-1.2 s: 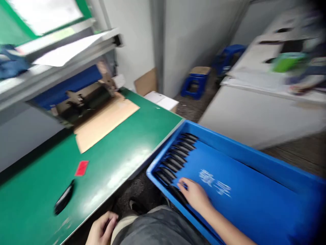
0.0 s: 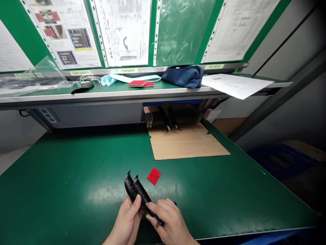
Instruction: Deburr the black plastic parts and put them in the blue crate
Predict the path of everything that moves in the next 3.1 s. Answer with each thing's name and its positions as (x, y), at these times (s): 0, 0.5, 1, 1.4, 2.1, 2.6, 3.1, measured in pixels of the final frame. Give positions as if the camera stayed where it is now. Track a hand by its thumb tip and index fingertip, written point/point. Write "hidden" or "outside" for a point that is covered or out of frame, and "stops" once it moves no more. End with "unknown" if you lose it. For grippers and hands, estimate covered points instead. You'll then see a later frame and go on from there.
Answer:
pair of curved black plastic parts: (138, 193) (133, 175) (139, 184) (134, 190) (132, 197) (135, 192) (133, 187)
blue pen-style deburring knife: (161, 221) (160, 199) (160, 204) (179, 196) (178, 191) (166, 201) (152, 212)
left hand: (140, 193)/(145, 193) (128, 177)/(128, 165) (139, 184)/(139, 175) (135, 198)/(133, 180) (135, 204)/(132, 186) (134, 196)/(132, 183) (135, 190)/(131, 178)
right hand: (150, 213)/(147, 206) (150, 191)/(149, 190) (148, 199)/(152, 202) (148, 211)/(150, 191) (144, 205)/(154, 205) (151, 201)/(150, 199) (137, 221)/(142, 207)

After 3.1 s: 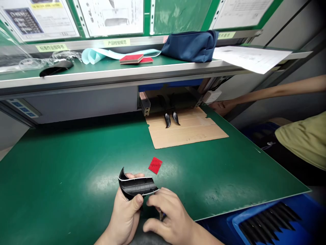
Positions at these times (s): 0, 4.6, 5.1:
blue pen-style deburring knife: (161, 214) (177, 153) (180, 163)
black plastic parts joined by a sprue: (170, 109) (157, 141) (114, 168)
right hand: (145, 228)/(149, 208) (167, 153)/(167, 145) (164, 167)/(163, 155)

